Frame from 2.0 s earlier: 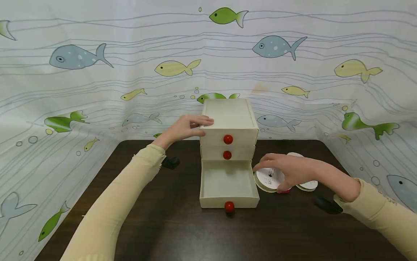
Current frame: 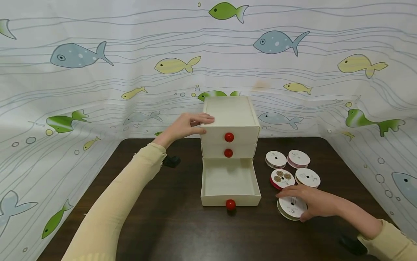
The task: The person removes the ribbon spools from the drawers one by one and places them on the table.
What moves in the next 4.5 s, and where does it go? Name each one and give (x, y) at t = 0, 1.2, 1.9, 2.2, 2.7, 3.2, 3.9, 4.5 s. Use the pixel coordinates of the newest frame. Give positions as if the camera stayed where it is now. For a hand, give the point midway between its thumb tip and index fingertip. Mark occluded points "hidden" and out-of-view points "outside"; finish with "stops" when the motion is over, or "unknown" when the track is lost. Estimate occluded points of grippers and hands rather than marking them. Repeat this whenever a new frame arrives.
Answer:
cream drawer with red knob: (230, 186) (230, 186) (230, 186) (230, 186) (230, 186) (230, 185) (229, 175) (228, 164)
right hand: (287, 211) (276, 200) (245, 194) (238, 194) (233, 202) (228, 207) (225, 192) (224, 175)

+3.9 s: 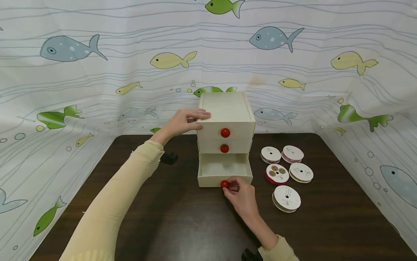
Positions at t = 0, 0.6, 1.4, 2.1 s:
cream drawer with red knob: (225, 170) (224, 160) stops
right hand: (222, 187) (221, 170) (221, 162) (221, 161)

